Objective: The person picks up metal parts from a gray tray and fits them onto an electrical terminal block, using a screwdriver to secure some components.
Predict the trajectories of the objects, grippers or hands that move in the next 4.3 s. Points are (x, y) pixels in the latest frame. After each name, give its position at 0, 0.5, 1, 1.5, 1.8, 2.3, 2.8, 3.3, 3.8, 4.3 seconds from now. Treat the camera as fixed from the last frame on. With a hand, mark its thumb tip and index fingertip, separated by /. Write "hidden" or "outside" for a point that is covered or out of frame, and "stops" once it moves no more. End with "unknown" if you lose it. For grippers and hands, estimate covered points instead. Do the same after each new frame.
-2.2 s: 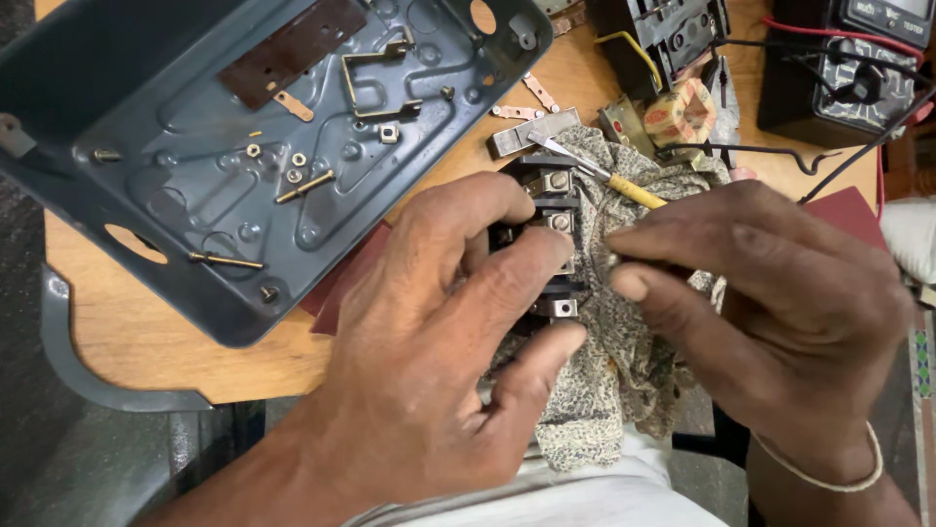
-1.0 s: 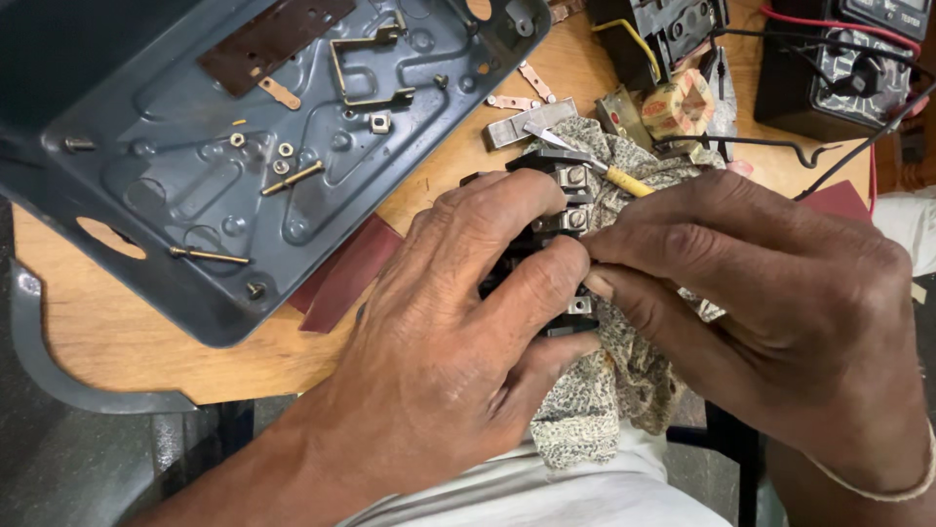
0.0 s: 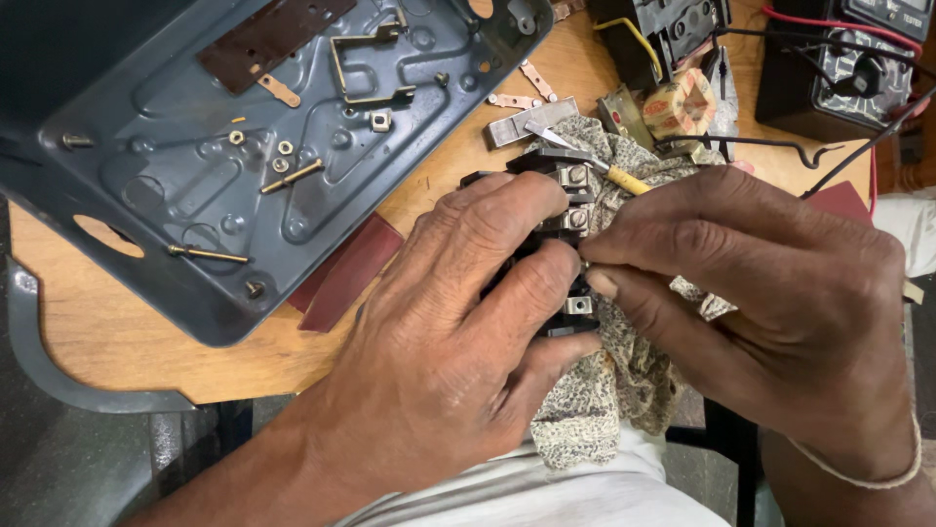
right hand: (607, 276)/(602, 236) (601, 273)/(599, 233) (599, 272)/(600, 232) (602, 277)/(601, 232) (588, 271)/(599, 244) (583, 269)/(604, 242) (583, 269)/(606, 247) (588, 278)/(590, 249) (581, 287)/(603, 261) (588, 274)/(605, 261)

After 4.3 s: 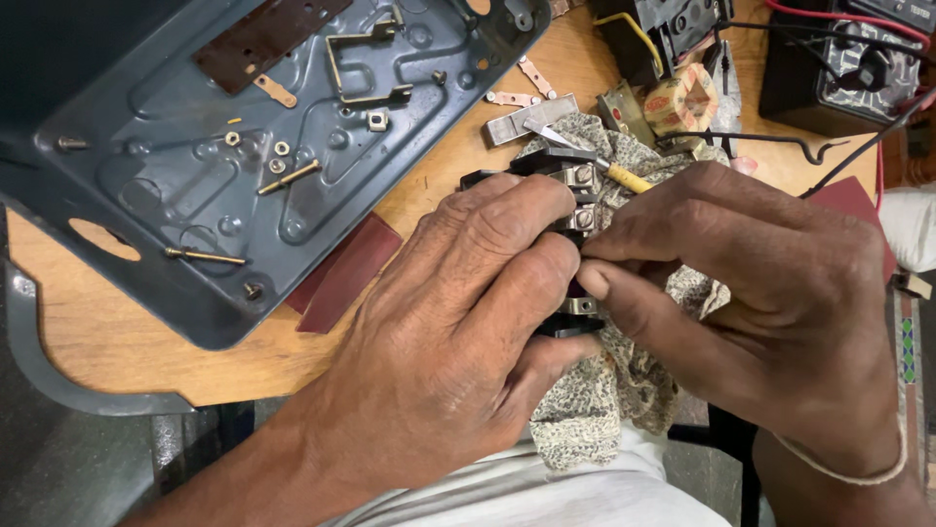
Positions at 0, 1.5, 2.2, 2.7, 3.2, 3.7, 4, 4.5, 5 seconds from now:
black terminal block: (550, 243) (552, 243) (556, 241) (561, 243) (559, 256) (559, 258) (560, 261) (543, 246) (539, 231)
left hand: (579, 363)/(570, 259) (581, 362)/(584, 237) (580, 364)/(585, 233) (590, 361)/(596, 232) (582, 374)/(602, 249) (583, 363)/(597, 250) (583, 363)/(601, 256) (591, 367)/(619, 257) (560, 339)/(623, 281)
right hand: (590, 270)/(607, 257) (573, 278)/(606, 244) (576, 278)/(609, 244) (589, 273)/(614, 243) (594, 272)/(630, 250) (615, 282)/(635, 251) (620, 282)/(634, 243) (643, 229)/(652, 200) (387, 92)/(366, 60)

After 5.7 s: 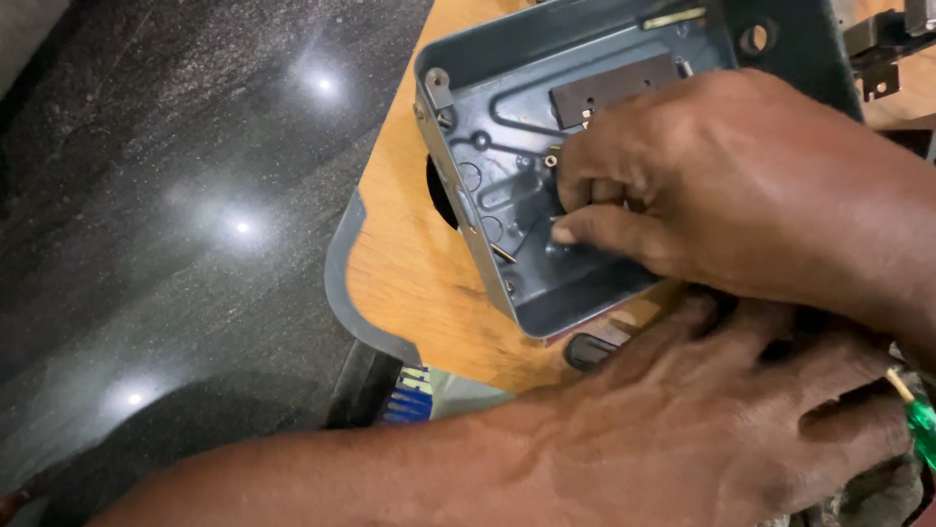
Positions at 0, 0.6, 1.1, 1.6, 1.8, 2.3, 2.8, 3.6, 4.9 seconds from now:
long brass bolt: (577, 224) (577, 224) (577, 224) (577, 224) (577, 224) (577, 224) (562, 286) (581, 238) hidden
left hand: (844, 518)/(910, 407) (859, 502)/(890, 393) (857, 518)/(879, 413) (846, 505)/(866, 415) (839, 497)/(862, 419) (861, 491)/(850, 426) (819, 495)/(869, 422) (833, 499)/(869, 420) (818, 498)/(851, 418)
right hand: (581, 224)/(571, 185) (531, 292)/(572, 233) (558, 215)/(545, 181) (609, 204)/(592, 178) (576, 222)/(564, 187) (544, 234)/(515, 194) (603, 281)/(647, 247) (620, 227)/(607, 198) (528, 193)/(468, 122)

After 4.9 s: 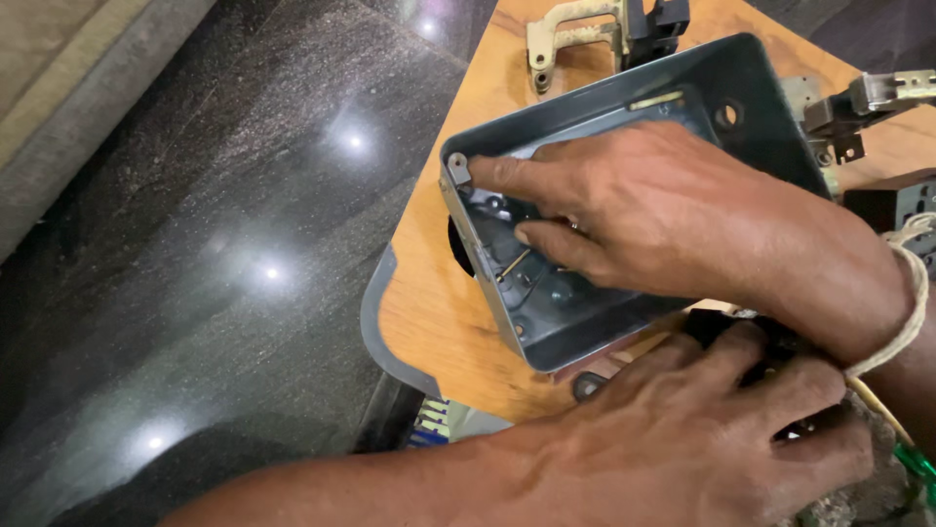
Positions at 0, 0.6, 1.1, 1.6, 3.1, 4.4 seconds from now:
black terminal block: (758, 373) (757, 371) (760, 376) (762, 381) (783, 399) (770, 391)
short steel screw: hidden hidden (493, 225) (502, 235) (718, 237) hidden
left hand: (804, 520)/(828, 442) (818, 502)/(828, 437) (805, 507)/(814, 447) (812, 517)/(822, 451) outside/(853, 454) (769, 521)/(845, 453)
right hand: (531, 237)/(479, 178) (504, 225)/(471, 185) (510, 226)/(491, 205) (510, 241)/(494, 217) (746, 227)/(702, 232) (601, 248)/(583, 220)

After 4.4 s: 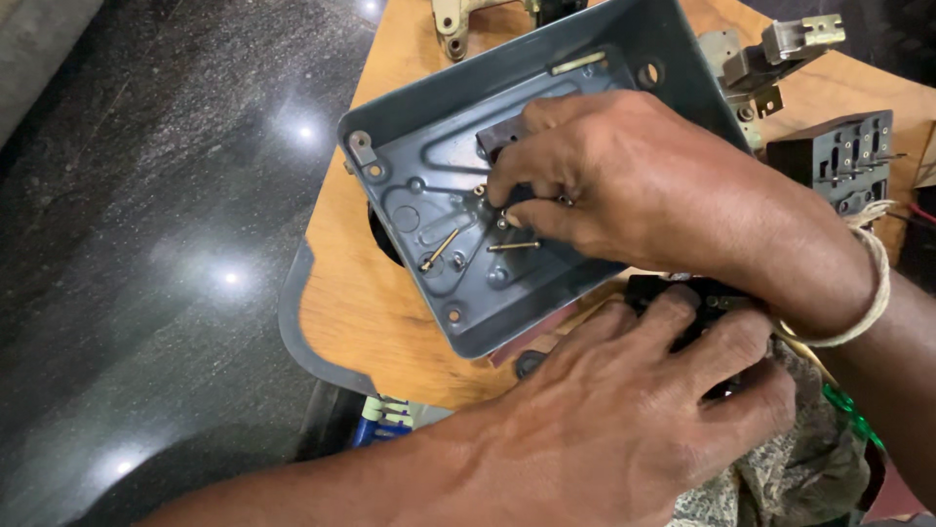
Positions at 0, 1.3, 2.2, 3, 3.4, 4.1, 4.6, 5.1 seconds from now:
black terminal block: (699, 337) (713, 344) (704, 341) (713, 354) (722, 356) (736, 352) stops
square metal clamp washer: (594, 215) (594, 215) (579, 218) (754, 359) (741, 395) hidden hidden hidden
U-shaped metal bracket: (591, 165) (591, 165) (579, 146) (587, 173) stops
left hand: (708, 465)/(771, 387) (689, 465)/(777, 393) (682, 453)/(768, 389) (755, 448)/(767, 383) (707, 424)/(764, 349) (724, 422)/(763, 373) (734, 433)/(768, 372) (711, 422)/(770, 365)
right hand: (526, 214)/(505, 187) (732, 110)/(697, 109) (599, 210)/(585, 190) (767, 368)/(759, 340) (740, 396)/(750, 372) (810, 396)/(768, 365) (736, 422)/(713, 385) (743, 400)/(708, 378)

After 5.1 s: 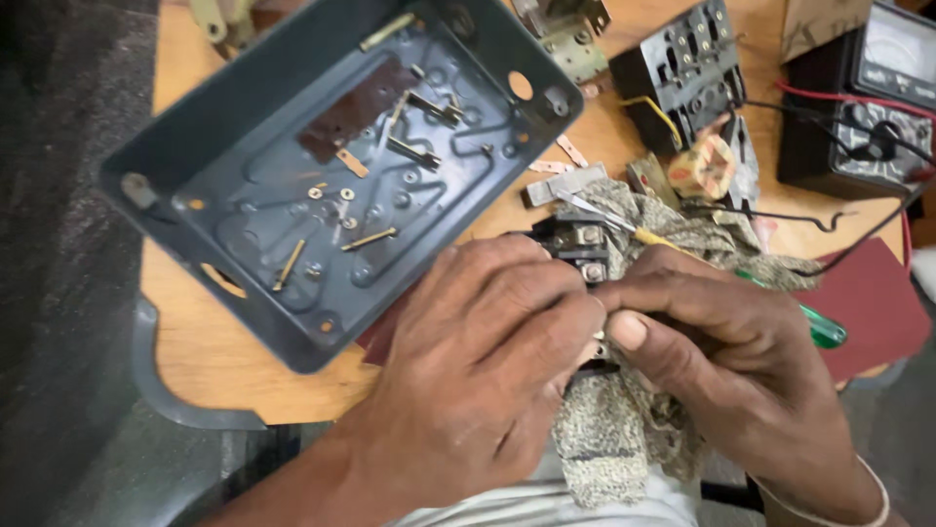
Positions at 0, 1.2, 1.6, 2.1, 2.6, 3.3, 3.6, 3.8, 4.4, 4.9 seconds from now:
short steel screw: hidden hidden hidden hidden hidden (657, 331) (637, 348) (625, 350) (614, 346) (614, 345)
left hand: (564, 369)/(592, 305) (591, 382)/(594, 335) (588, 390)/(595, 344) (586, 391)/(605, 343) (568, 398)/(605, 350) (569, 396)/(602, 347) (565, 393)/(603, 345) (559, 393)/(600, 347) (570, 392)/(599, 347) (567, 386)/(597, 344)
right hand: (620, 328)/(590, 312) (623, 355)/(627, 338) (621, 358)/(627, 342) (630, 361)/(623, 353) (709, 329)/(674, 329) (669, 338)/(631, 316) (658, 356)/(652, 333) (641, 362)/(643, 331) (615, 351)/(634, 327) (618, 349)/(637, 325)

